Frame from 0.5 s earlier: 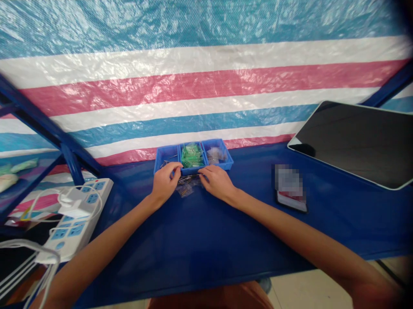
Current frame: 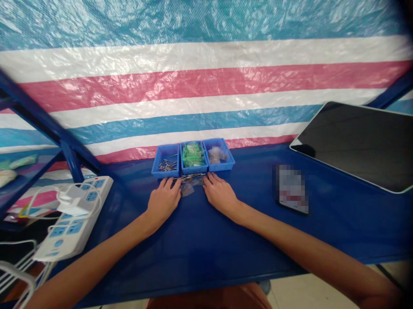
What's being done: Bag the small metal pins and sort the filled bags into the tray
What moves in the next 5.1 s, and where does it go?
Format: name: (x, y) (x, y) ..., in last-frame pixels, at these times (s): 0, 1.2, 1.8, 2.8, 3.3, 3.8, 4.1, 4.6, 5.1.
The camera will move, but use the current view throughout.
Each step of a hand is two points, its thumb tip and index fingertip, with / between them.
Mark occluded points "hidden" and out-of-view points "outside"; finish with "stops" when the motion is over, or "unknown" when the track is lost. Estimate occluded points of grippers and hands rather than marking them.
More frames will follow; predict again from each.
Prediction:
left hand: (180, 190)/(182, 180) (177, 182)/(184, 180) (180, 183)/(187, 180) (185, 169)/(183, 166) (189, 173)/(184, 165) (190, 175)/(191, 171) (189, 174)/(190, 176) stops
right hand: (206, 186)/(204, 178) (198, 180)/(200, 179) (196, 181)/(194, 180) (203, 175)/(197, 170) (198, 179)/(194, 176) (201, 175)/(198, 176) (200, 172)/(198, 172) (200, 174)/(197, 175) (199, 177)/(197, 178)

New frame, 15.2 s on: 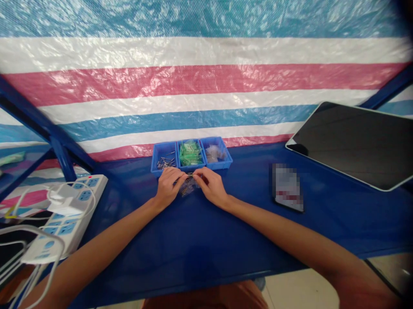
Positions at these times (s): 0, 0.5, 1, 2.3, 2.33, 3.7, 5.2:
small metal pin: (190, 174) (191, 174) (190, 175) (168, 160) (168, 160) hidden hidden
left hand: (186, 177)/(187, 178) (188, 178)/(189, 178) (187, 179)/(189, 177) (170, 165)/(171, 162) (171, 165)/(171, 161) (177, 172)/(182, 176) (181, 176)/(185, 180)
right hand: (196, 177)/(193, 178) (197, 176)/(192, 176) (194, 178)/(190, 177) (199, 175)/(193, 175) (199, 175)/(193, 175) (199, 187)/(193, 180) (201, 187)/(192, 184)

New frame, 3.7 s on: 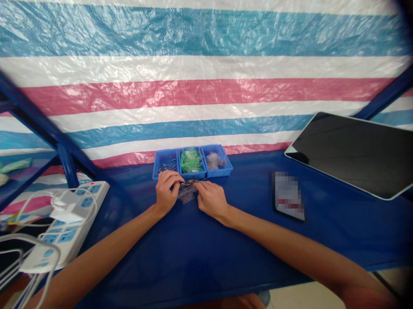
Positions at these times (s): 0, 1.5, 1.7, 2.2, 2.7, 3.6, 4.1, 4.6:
left hand: (179, 179)/(183, 183) (182, 183)/(186, 187) (181, 181)/(187, 183) (193, 191)/(196, 183) (189, 186)/(188, 176) (187, 184)/(190, 179) stops
right hand: (200, 194)/(194, 187) (202, 194)/(193, 191) (203, 188)/(192, 184) (205, 187)/(196, 187) (196, 186)/(195, 189) (197, 185)/(193, 183) stops

